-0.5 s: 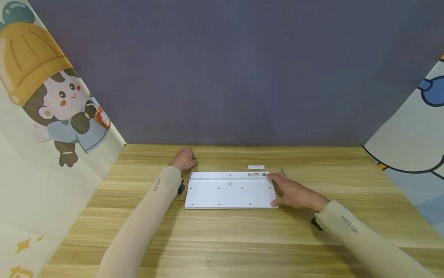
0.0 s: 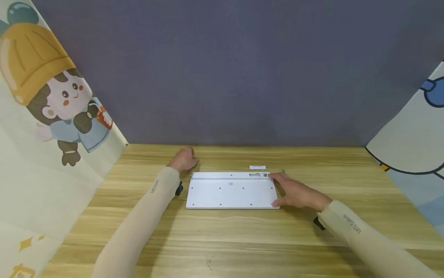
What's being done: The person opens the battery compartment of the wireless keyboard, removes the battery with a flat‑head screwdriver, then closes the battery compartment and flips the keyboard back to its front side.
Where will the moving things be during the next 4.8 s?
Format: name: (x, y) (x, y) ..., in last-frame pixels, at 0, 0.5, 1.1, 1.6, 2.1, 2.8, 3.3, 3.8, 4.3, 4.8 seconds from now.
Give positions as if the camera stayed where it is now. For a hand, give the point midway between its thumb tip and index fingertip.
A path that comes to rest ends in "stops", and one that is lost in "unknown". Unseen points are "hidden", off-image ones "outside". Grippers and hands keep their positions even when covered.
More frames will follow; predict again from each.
left hand: (198, 159) (196, 164) (197, 184) (197, 189) stops
right hand: (274, 190) (272, 188) (264, 170) (261, 166) (261, 166) (260, 173) (260, 173) (260, 176) (258, 184) (249, 190)

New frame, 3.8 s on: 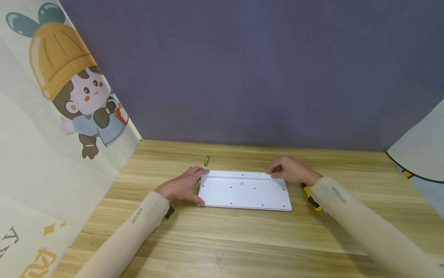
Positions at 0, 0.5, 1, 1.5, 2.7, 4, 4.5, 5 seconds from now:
white wireless keyboard: (243, 190) (243, 190) (243, 190) (243, 190) (243, 187) (238, 172) (235, 167) (242, 169)
left hand: (209, 188) (208, 188) (208, 188) (208, 188) (209, 180) (205, 146) (216, 135) (235, 134)
right hand: (272, 177) (270, 185) (261, 191) (248, 191) (236, 188) (238, 171) (237, 168) (244, 168)

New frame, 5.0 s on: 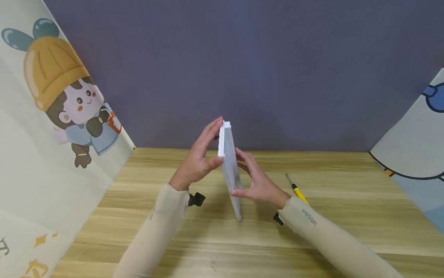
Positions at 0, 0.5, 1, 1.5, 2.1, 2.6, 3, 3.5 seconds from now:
white wireless keyboard: (231, 171) (235, 171) (238, 172) (239, 171) (242, 172) (249, 172) (260, 174) (261, 178)
left hand: (223, 138) (231, 140) (235, 140) (237, 141) (243, 147) (254, 162) (261, 176) (251, 187)
right hand: (234, 171) (239, 160) (243, 145) (248, 140) (252, 136) (266, 139) (286, 145) (297, 157)

